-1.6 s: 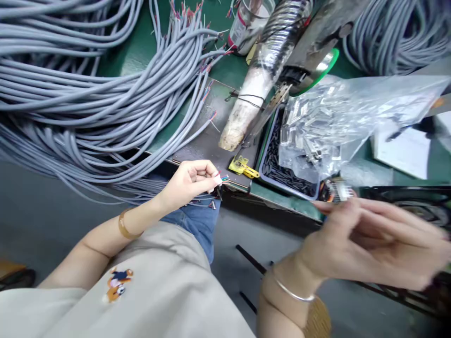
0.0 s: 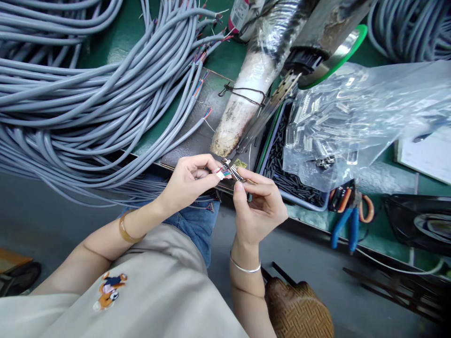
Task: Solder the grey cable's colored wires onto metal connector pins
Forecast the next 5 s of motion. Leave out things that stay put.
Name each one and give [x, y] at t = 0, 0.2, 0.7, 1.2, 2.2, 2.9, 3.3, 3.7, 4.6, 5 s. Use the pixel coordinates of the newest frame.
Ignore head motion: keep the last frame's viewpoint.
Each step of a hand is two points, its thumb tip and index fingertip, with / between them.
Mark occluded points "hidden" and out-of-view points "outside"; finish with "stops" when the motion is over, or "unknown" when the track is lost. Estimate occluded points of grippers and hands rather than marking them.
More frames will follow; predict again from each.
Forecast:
left hand: [227, 176]/[217, 180] [227, 176]/[217, 180] [230, 177]/[217, 179] [229, 185]/[217, 185] [228, 175]/[220, 180] [225, 176]/[218, 181] [224, 184]/[216, 186] [223, 185]/[214, 187] [225, 182]/[216, 185] [225, 181]/[217, 185]
right hand: [234, 184]/[237, 188] [235, 182]/[236, 187] [235, 182]/[236, 189] [235, 183]/[238, 186] [230, 179]/[233, 183] [230, 177]/[234, 185] [248, 189]/[248, 185] [236, 193]/[240, 193] [233, 187]/[236, 192] [232, 186]/[235, 188]

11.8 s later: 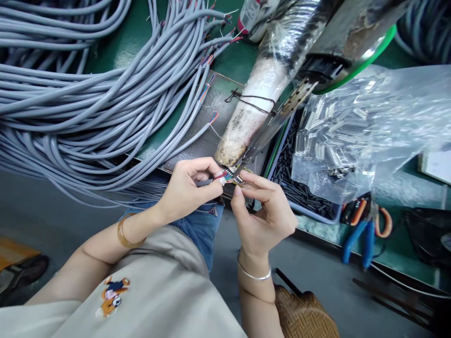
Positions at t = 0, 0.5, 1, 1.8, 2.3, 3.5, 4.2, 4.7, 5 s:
grey cable with colored wires: [217, 178] [218, 187] [216, 181] [218, 178] [217, 181] [218, 177] [208, 209] [204, 201] [206, 204]
metal pin connector: [235, 177] [233, 182] [228, 177] [231, 175] [228, 175] [233, 172] [234, 205] [229, 207] [232, 209]
left hand: [227, 184]/[218, 186] [228, 194]/[216, 191] [230, 191]/[215, 186] [238, 186]/[218, 182] [238, 192]/[216, 185] [233, 187]/[216, 181] [228, 221]/[222, 218] [217, 208]/[208, 197] [219, 210]/[207, 203]
right hand: [235, 189]/[238, 194] [237, 193]/[241, 199] [232, 191]/[233, 195] [230, 190]/[233, 194] [233, 190]/[234, 192] [233, 184]/[235, 185] [237, 201]/[241, 206] [225, 212]/[228, 221] [359, 301]/[361, 300]

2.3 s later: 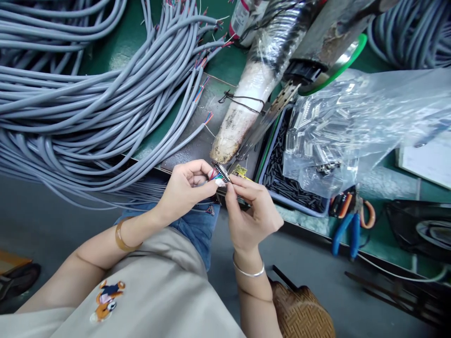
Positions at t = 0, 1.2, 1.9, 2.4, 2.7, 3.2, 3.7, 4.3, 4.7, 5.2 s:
grey cable with colored wires: [213, 178] [213, 174] [205, 206] [201, 197] [203, 201] [207, 197] [208, 190] [203, 193] [201, 191] [201, 183]
metal pin connector: [223, 173] [228, 169] [230, 201] [225, 202] [228, 204] [224, 197] [225, 187] [229, 183] [226, 186] [226, 176]
left hand: [233, 188]/[212, 182] [228, 184]/[212, 178] [225, 216]/[218, 214] [214, 202]/[204, 194] [215, 206]/[204, 200] [224, 205]/[210, 200] [222, 200]/[209, 194] [222, 196]/[215, 198] [218, 194]/[211, 193] [218, 183]/[213, 185]
right hand: [228, 187]/[229, 188] [228, 181]/[230, 181] [232, 197]/[236, 201] [221, 208]/[224, 216] [343, 281]/[343, 278] [224, 208]/[222, 212] [328, 252]/[362, 271] [227, 196]/[225, 198] [298, 224]/[315, 220] [231, 191]/[232, 197]

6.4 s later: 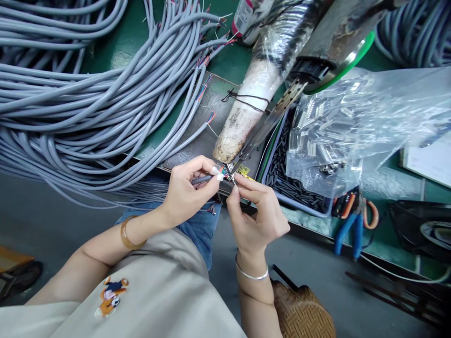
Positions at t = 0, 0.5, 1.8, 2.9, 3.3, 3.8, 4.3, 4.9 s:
grey cable with colored wires: [204, 178] [204, 177] [203, 177] [205, 183] [204, 202] [194, 213] [193, 191] [205, 177]
metal pin connector: [230, 175] [230, 174] [230, 173] [228, 175] [235, 195] [236, 204] [224, 189] [229, 172]
left hand: [222, 178]/[215, 180] [225, 175]/[216, 176] [221, 177]/[215, 180] [219, 182]/[218, 185] [222, 206]/[225, 205] [208, 218]/[212, 210] [209, 194]/[210, 194] [217, 176]/[218, 183]
right hand: [233, 187]/[233, 194] [229, 186]/[231, 195] [230, 186]/[232, 193] [233, 187]/[234, 194] [237, 203]/[240, 207] [244, 208]/[248, 213] [278, 222]/[292, 217] [232, 185]/[233, 191]

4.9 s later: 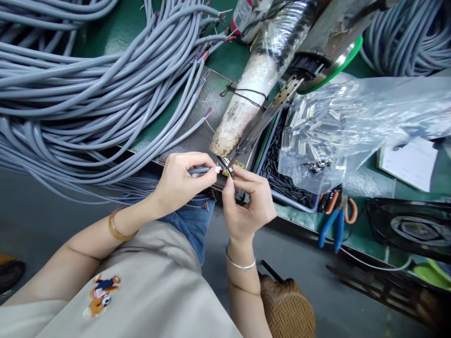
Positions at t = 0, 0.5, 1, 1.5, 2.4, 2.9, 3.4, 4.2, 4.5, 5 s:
grey cable with colored wires: [202, 171] [202, 170] [201, 187] [193, 190] [231, 234] [193, 198] [198, 195] [198, 197] [196, 199] [204, 204]
metal pin connector: [225, 166] [226, 167] [227, 177] [218, 183] [250, 234] [230, 199] [231, 189] [232, 189] [230, 191] [223, 193]
small black heat-shrink sleeve: hidden hidden hidden hidden hidden hidden [298, 185] [225, 199] [214, 198] hidden
left hand: [213, 170]/[214, 178] [216, 169]/[216, 178] [218, 189]/[220, 191] [201, 193]/[207, 188] [234, 239]/[225, 236] [208, 201]/[206, 203] [215, 200]/[209, 198] [214, 199]/[210, 199] [208, 200]/[215, 198] [212, 212]/[220, 214]
right hand: [227, 179]/[229, 185] [227, 181]/[228, 189] [230, 187]/[231, 190] [211, 226]/[210, 220] [286, 184]/[284, 186] [279, 177]/[281, 181] [299, 183]/[302, 190] [232, 200]/[227, 204] [219, 203]/[213, 200] [234, 196]/[228, 190]

